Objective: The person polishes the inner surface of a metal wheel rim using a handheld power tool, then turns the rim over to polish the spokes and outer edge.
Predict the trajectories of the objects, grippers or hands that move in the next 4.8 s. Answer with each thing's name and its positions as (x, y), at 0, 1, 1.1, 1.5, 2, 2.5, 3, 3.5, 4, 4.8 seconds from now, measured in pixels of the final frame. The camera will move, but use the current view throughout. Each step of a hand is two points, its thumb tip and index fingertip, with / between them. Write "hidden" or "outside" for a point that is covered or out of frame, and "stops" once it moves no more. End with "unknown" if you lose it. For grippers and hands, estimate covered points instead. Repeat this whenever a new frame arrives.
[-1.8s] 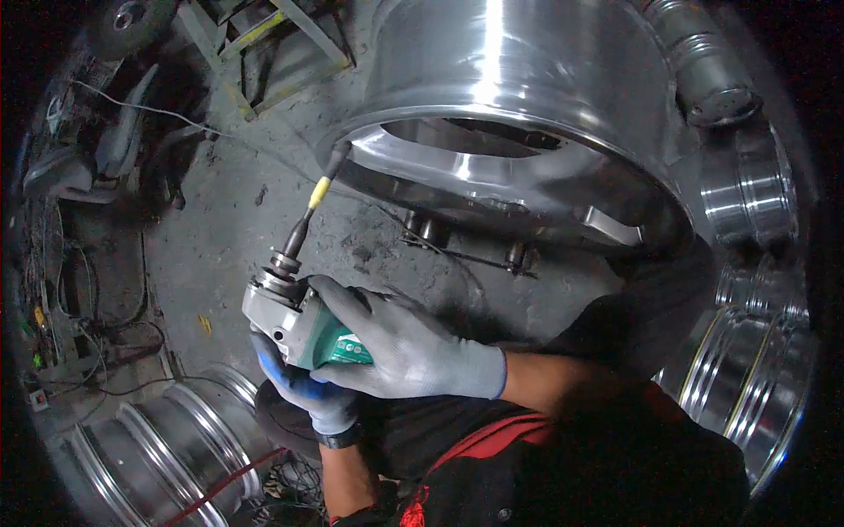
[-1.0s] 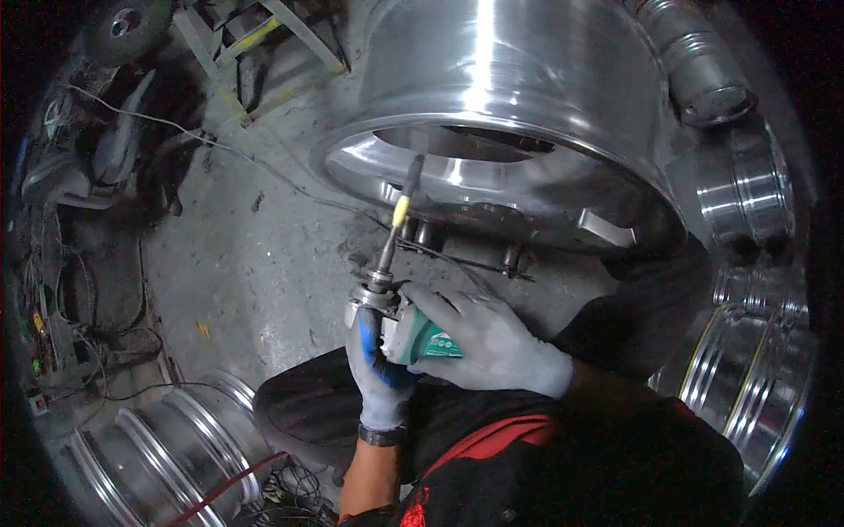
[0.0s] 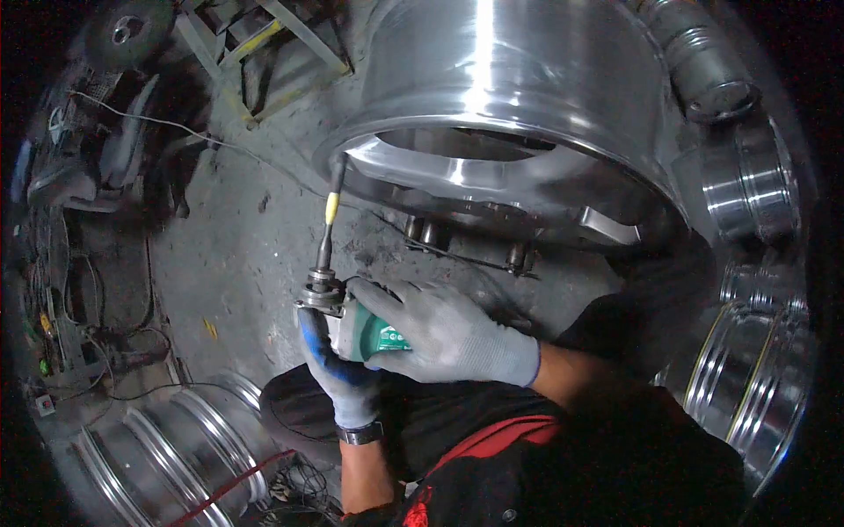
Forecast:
green angle grinder with polishing shaft: (347, 329) (345, 326) (359, 330) (406, 335) (351, 325) (420, 333) (349, 324) (409, 328) (353, 321) (379, 319)
left hand: (293, 317)/(320, 283) (295, 311)/(322, 279) (304, 314)/(334, 282) (364, 310)/(385, 283) (297, 313)/(331, 278) (382, 309)/(405, 289) (295, 311)/(329, 279) (375, 305)/(388, 278) (301, 304)/(328, 272) (340, 300)/(347, 268)
right hand: (381, 355)/(362, 278) (375, 354)/(360, 274) (385, 359)/(372, 277) (423, 364)/(417, 287) (385, 350)/(367, 271) (439, 361)/(434, 286) (386, 351)/(366, 269) (428, 358)/(423, 278) (384, 353)/(369, 269) (402, 354)/(395, 266)

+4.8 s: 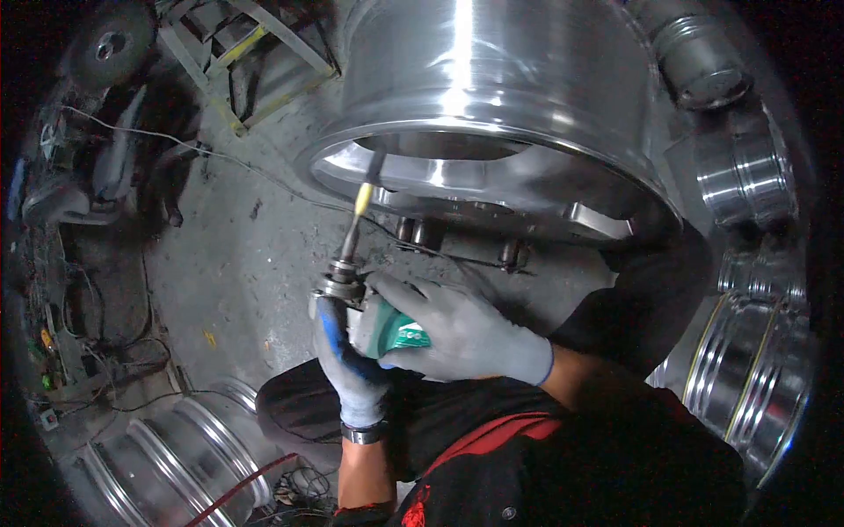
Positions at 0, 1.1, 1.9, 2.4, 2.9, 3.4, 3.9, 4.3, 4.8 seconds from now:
green angle grinder with polishing shaft: (367, 324) (353, 317) (368, 318) (355, 318) (400, 323) (394, 318) (395, 320) (348, 318) (414, 324)
left hand: (327, 307)/(335, 274) (319, 300)/(328, 267) (328, 299)/(344, 268) (309, 300)/(332, 267) (353, 301)/(377, 274) (344, 301)/(375, 269) (348, 300)/(373, 271) (295, 303)/(318, 271) (366, 307)/(391, 280)
right hand: (391, 358)/(380, 272) (382, 354)/(370, 265) (396, 355)/(386, 266) (387, 351)/(373, 265) (425, 353)/(412, 273) (421, 348)/(407, 268) (421, 350)/(408, 270) (384, 346)/(364, 264) (436, 351)/(427, 279)

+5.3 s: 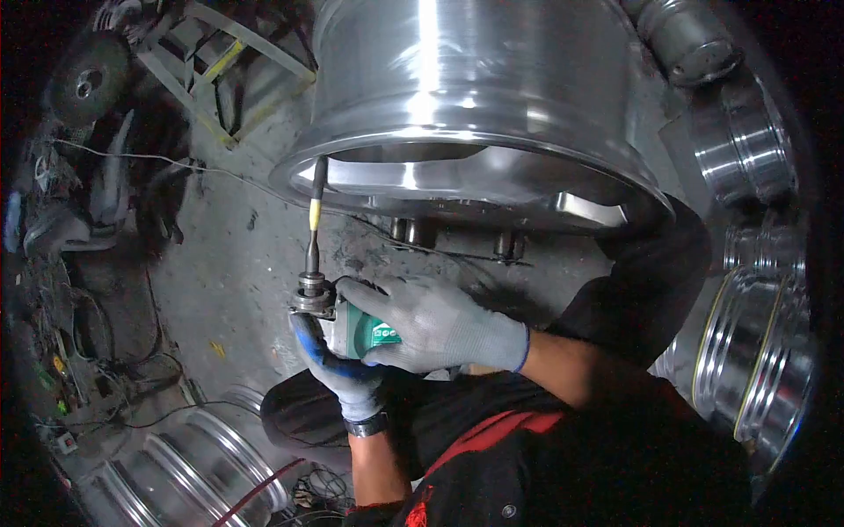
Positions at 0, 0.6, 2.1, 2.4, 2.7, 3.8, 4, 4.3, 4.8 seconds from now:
green angle grinder with polishing shaft: (340, 328) (401, 333) (371, 331) (371, 350) (385, 407) (358, 420) (365, 400) (390, 394) (403, 404)
left hand: (290, 321)/(316, 285) (352, 314)/(380, 287) (324, 314)/(349, 283) (324, 342)/(340, 313) (355, 389)/(358, 359) (328, 427)/(321, 403) (329, 428)/(322, 400) (338, 419)/(346, 393) (367, 413)/(367, 388)
right hand: (375, 354)/(347, 279) (426, 356)/(411, 285) (396, 354)/(374, 281) (397, 376)/(365, 303) (444, 431)/(381, 380) (438, 424)/(383, 384) (443, 402)/(400, 361) (443, 389)/(412, 348) (449, 406)/(426, 365)

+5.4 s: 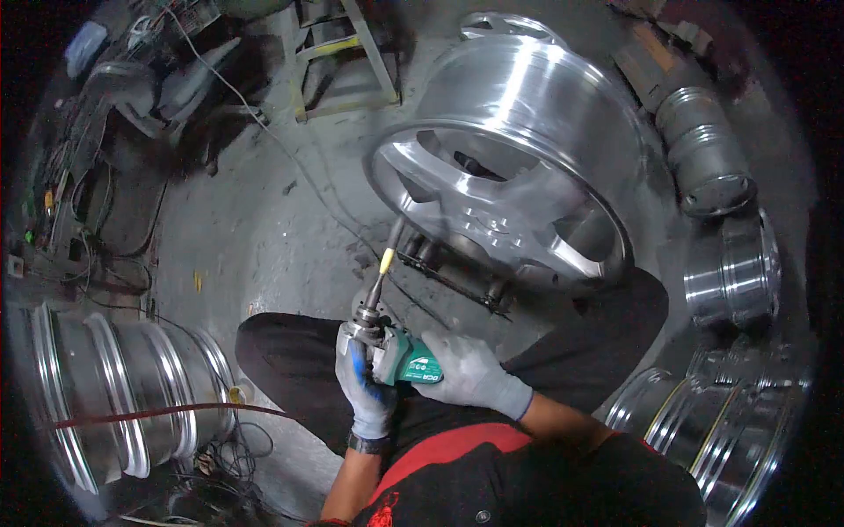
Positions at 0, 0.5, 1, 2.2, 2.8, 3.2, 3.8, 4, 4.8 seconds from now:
green angle grinder with polishing shaft: (389, 353) (423, 325) (429, 311) (410, 279) (430, 289) (435, 292) (423, 292) (420, 292) (406, 289)
left hand: (386, 338)/(381, 326) (416, 306)/(409, 298) (430, 326)/(418, 284) (415, 283)/(412, 258) (431, 299)/(427, 272) (431, 303)/(429, 275) (420, 306)/(414, 278) (418, 306)/(414, 277) (408, 298)/(403, 269)
right hand: (418, 380)/(425, 332) (429, 353)/(445, 297) (429, 337)/(446, 275) (422, 293)/(433, 254) (434, 306)/(455, 263) (438, 313)/(459, 266) (430, 307)/(451, 263) (432, 314)/(445, 268) (422, 303)/(438, 269)

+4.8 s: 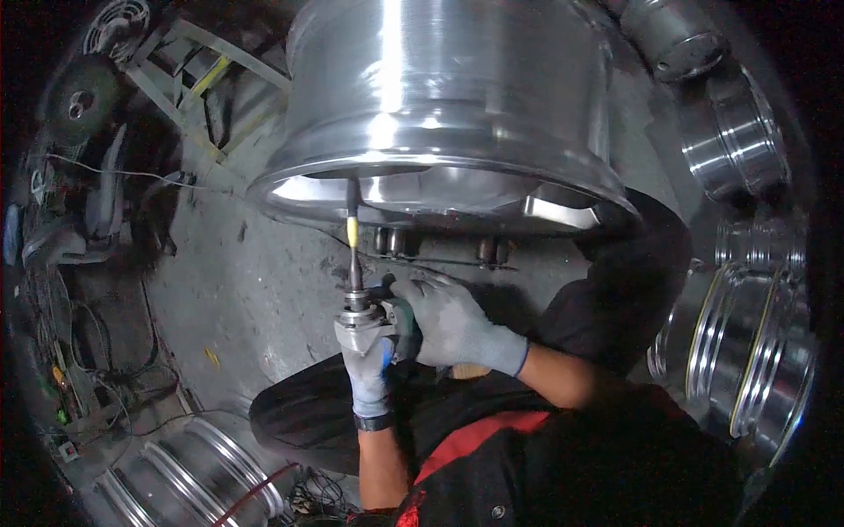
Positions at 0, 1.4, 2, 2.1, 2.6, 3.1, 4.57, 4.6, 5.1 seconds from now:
green angle grinder with polishing shaft: (377, 324) (379, 329) (381, 330) (381, 330) (370, 328) (346, 325) (355, 315) stops
left hand: (382, 335)/(365, 302) (388, 330)/(375, 311) (386, 336)/(378, 312) (387, 333)/(378, 307) (381, 325)/(374, 307) (355, 331)/(351, 307) (354, 331)/(349, 293) stops
right hand: (401, 330)/(402, 285) (404, 338)/(403, 289) (403, 344)/(402, 288) (405, 338)/(404, 286) (393, 333)/(395, 288) (373, 324)/(364, 285) (366, 306)/(369, 285) (363, 308)/(366, 285) (372, 322)/(371, 286)

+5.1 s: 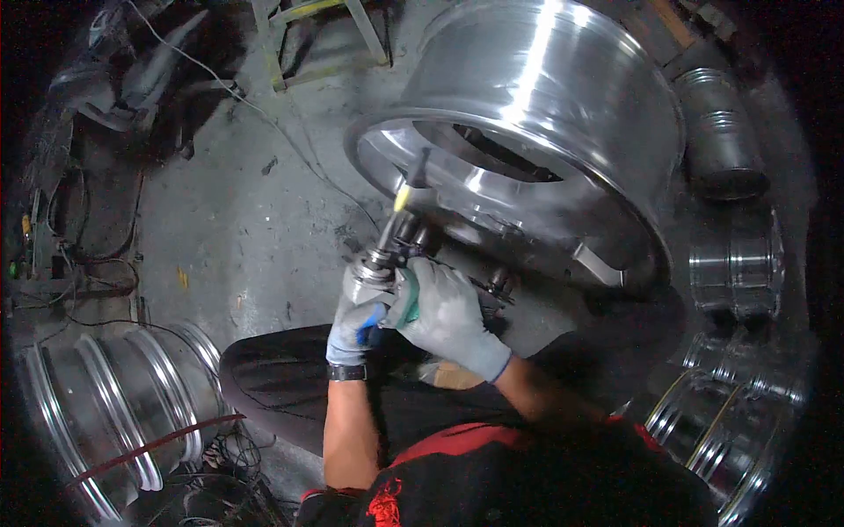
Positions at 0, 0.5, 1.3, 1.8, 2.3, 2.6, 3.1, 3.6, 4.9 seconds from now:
green angle grinder with polishing shaft: (389, 290) (395, 295) (350, 281) (343, 280) (356, 276) (345, 279) (344, 280) (348, 281) (338, 283)
left hand: (382, 304)/(386, 264) (387, 300)/(387, 269) (345, 297)/(355, 257) (340, 287)/(347, 258) (347, 273)/(359, 255) (339, 280)/(346, 256) (339, 290)/(345, 271) (341, 276)/(357, 260) (349, 288)/(344, 249)
right hand: (397, 299)/(412, 265) (392, 312)/(416, 272) (345, 313)/(375, 259) (352, 309)/(377, 252) (361, 309)/(390, 254) (357, 317)/(381, 256) (355, 319)/(383, 260) (356, 313)/(382, 257) (351, 318)/(376, 259)

